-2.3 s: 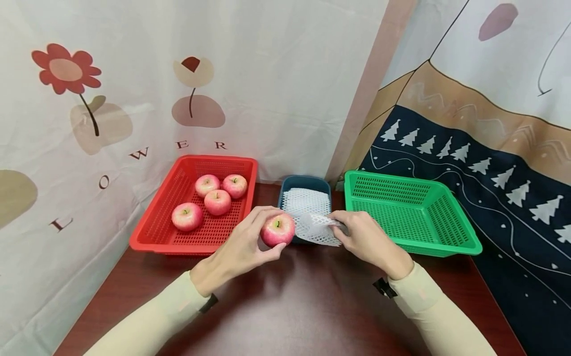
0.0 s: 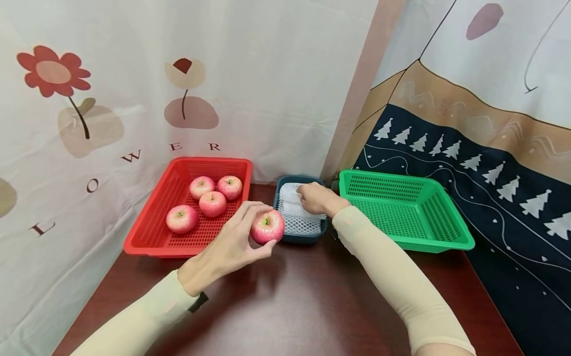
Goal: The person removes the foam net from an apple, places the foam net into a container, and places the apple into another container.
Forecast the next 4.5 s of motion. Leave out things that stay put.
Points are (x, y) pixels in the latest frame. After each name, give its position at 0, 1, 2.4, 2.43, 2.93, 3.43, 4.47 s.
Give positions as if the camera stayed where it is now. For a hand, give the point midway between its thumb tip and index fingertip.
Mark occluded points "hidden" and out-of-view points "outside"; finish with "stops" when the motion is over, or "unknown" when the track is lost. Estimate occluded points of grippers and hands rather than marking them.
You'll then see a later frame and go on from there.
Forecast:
red apple: (268, 226) (256, 219) (228, 202) (228, 202) (226, 211) (226, 225) hidden
left hand: (264, 227) (254, 218) (225, 201) (224, 201) (222, 212) (223, 226) unknown
right hand: (290, 193) (301, 195) (326, 221) (326, 221) (340, 216) (346, 214) (351, 215)

